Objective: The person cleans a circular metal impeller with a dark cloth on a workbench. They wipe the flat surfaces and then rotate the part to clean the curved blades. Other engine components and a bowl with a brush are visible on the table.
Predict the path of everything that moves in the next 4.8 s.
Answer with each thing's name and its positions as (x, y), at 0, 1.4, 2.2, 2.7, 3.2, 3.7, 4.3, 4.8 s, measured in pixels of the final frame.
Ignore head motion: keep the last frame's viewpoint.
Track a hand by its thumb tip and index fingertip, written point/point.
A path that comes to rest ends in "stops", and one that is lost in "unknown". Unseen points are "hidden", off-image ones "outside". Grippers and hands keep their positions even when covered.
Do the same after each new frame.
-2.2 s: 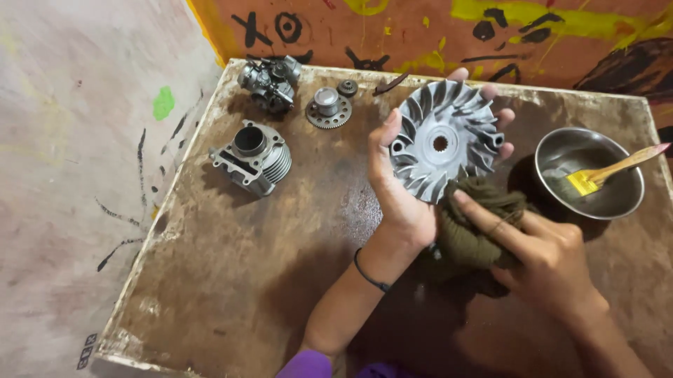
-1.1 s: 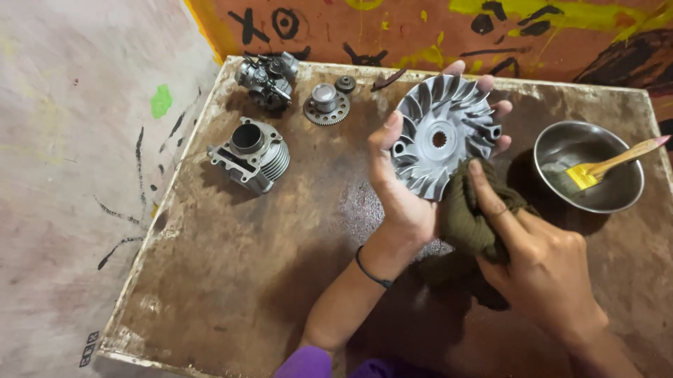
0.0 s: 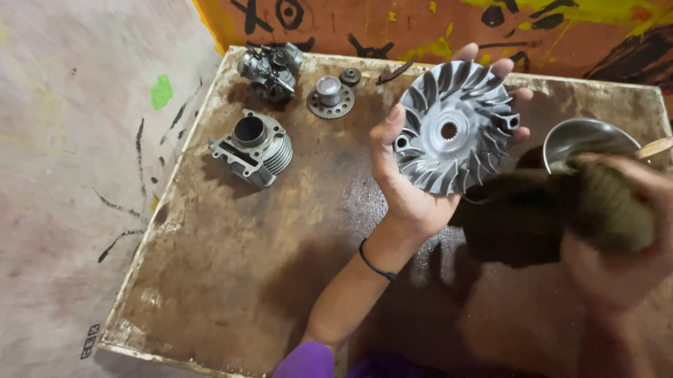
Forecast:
round finned metal impeller: (453, 128) (510, 158) (494, 143) (470, 166) (480, 140) (485, 161) (480, 166) (498, 138)
dark olive cloth: (602, 208) (607, 113) (573, 133) (514, 128) (482, 151) (544, 125) (545, 127) (492, 179)
left hand: (396, 111)/(470, 66) (485, 161)/(523, 108) (471, 110)/(525, 77) (452, 109)/(494, 86) (440, 101)/(503, 104) (493, 129)/(522, 71) (462, 103)/(523, 91) (434, 84)/(538, 94)
right hand: (563, 231)/(590, 181) (578, 116)/(588, 96) (588, 114)/(584, 96) (494, 160)/(486, 112) (488, 159)/(477, 121) (534, 125)/(556, 88) (535, 149)/(532, 97) (488, 198)/(451, 170)

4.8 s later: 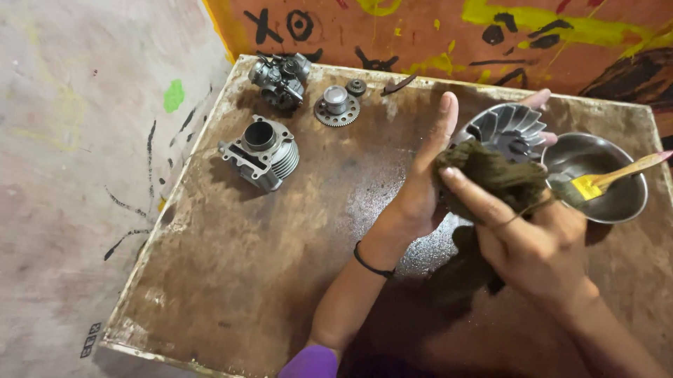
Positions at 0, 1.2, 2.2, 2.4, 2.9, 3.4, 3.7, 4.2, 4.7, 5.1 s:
round finned metal impeller: (497, 147) (437, 133) (430, 131) (432, 134) (433, 138) (464, 149) (467, 151) (463, 141) (464, 144) (463, 151)
dark olive cloth: (492, 185) (501, 185) (475, 211) (471, 222) (516, 211) (482, 210) (492, 220) (464, 195) (479, 201) (494, 192)
left hand: (438, 94)/(535, 107) (381, 119)/(440, 74) (361, 125)/(426, 80) (364, 128)/(431, 81) (359, 140)/(431, 79) (412, 131)/(490, 91) (424, 148)/(502, 99) (414, 124)/(479, 102) (423, 144)/(481, 96) (416, 144)/(477, 93)
right hand: (488, 204)/(454, 175) (492, 224)/(472, 165) (464, 242)/(455, 185) (468, 253)/(457, 190) (508, 232)/(513, 180) (472, 231)/(464, 192) (488, 238)/(477, 198) (440, 220)/(445, 166) (464, 218)/(468, 176) (478, 189)/(488, 167)

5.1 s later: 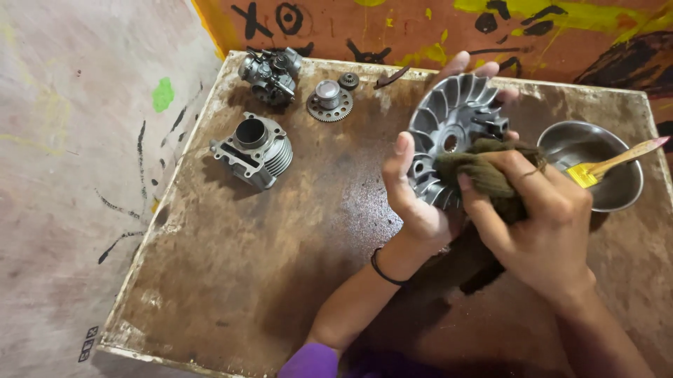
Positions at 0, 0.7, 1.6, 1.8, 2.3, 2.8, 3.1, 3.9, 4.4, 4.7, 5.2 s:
round finned metal impeller: (455, 141) (494, 150) (491, 152) (476, 139) (480, 146) (486, 154) (478, 141) (414, 195) (415, 203) stops
dark olive cloth: (489, 182) (538, 160) (524, 166) (505, 180) (529, 155) (524, 159) (531, 147) (437, 208) (439, 197) (438, 219) (443, 223)
left hand: (407, 135)/(469, 80) (466, 154)/(508, 96) (462, 160)/(518, 92) (439, 144)/(500, 77) (434, 135)/(505, 80) (447, 145)/(515, 91) (429, 116)/(497, 70) (393, 169)/(440, 169) (401, 174)/(439, 181) (396, 176)/(439, 176) (388, 172)/(432, 168)
right hand: (473, 179)/(482, 156) (510, 153)/(538, 119) (507, 158)/(534, 140) (491, 212)/(488, 166) (504, 183)/(508, 139) (508, 165)/(527, 126) (511, 175)/(515, 125) (430, 224)/(424, 192) (439, 208)/(437, 179) (426, 236)/(427, 207) (430, 241)/(433, 208)

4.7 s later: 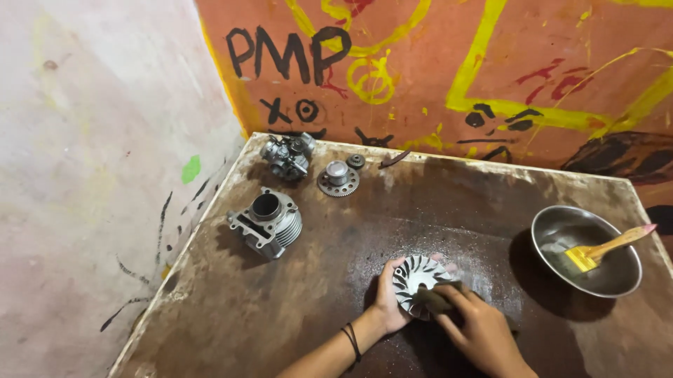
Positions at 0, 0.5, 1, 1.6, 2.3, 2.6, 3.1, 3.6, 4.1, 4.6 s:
dark olive cloth: (446, 302) (452, 306) (444, 319) (450, 316) (453, 306) (451, 314) (449, 305) (446, 289) (452, 299) (445, 321)
left hand: (402, 257)/(444, 259) (394, 254)/(436, 251) (398, 261)/(437, 250) (395, 258)/(432, 249) (391, 258)/(427, 250) (387, 251)/(429, 252) (385, 253)/(425, 249) (386, 246)/(433, 249) (392, 252)/(432, 248) (392, 255)/(432, 253)
right hand: (435, 320)/(434, 290) (440, 326)/(441, 291) (441, 330)/(439, 305) (438, 334)/(433, 308) (451, 317)/(454, 292) (447, 323)/(449, 299) (444, 308)/(447, 286) (445, 303)/(445, 272) (455, 315)/(454, 281) (438, 335)/(429, 304)

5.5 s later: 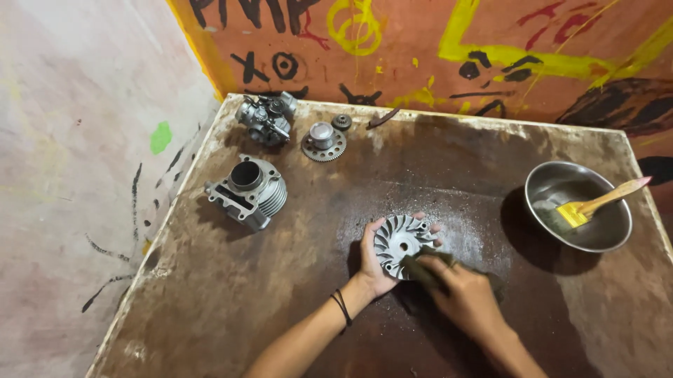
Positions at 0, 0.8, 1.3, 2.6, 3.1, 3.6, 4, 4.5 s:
dark olive cloth: (431, 270) (440, 279) (449, 280) (439, 285) (441, 275) (434, 287) (436, 281) (430, 282)
left hand: (381, 216)/(425, 213) (394, 226)/(428, 216) (393, 228)/(425, 215) (388, 226)/(421, 214) (388, 228)/(419, 214) stops
right hand: (432, 279)/(426, 255) (431, 294)/(425, 265) (433, 290)/(431, 259) (429, 301)/(424, 264) (431, 274)/(445, 256) (423, 297)/(422, 267) (423, 288)/(425, 264) (411, 297)/(412, 270)

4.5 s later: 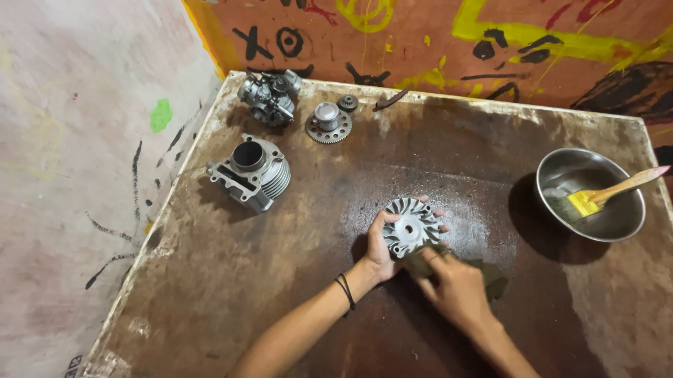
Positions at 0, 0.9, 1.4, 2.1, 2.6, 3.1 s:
dark olive cloth: (436, 266) (448, 245) (440, 268) (439, 265) (441, 258) (449, 240)
right hand: (416, 281)/(418, 254) (445, 252)/(455, 228) (427, 279)/(422, 249) (425, 272)/(425, 241) (428, 274)/(425, 243) (446, 248)/(452, 226)

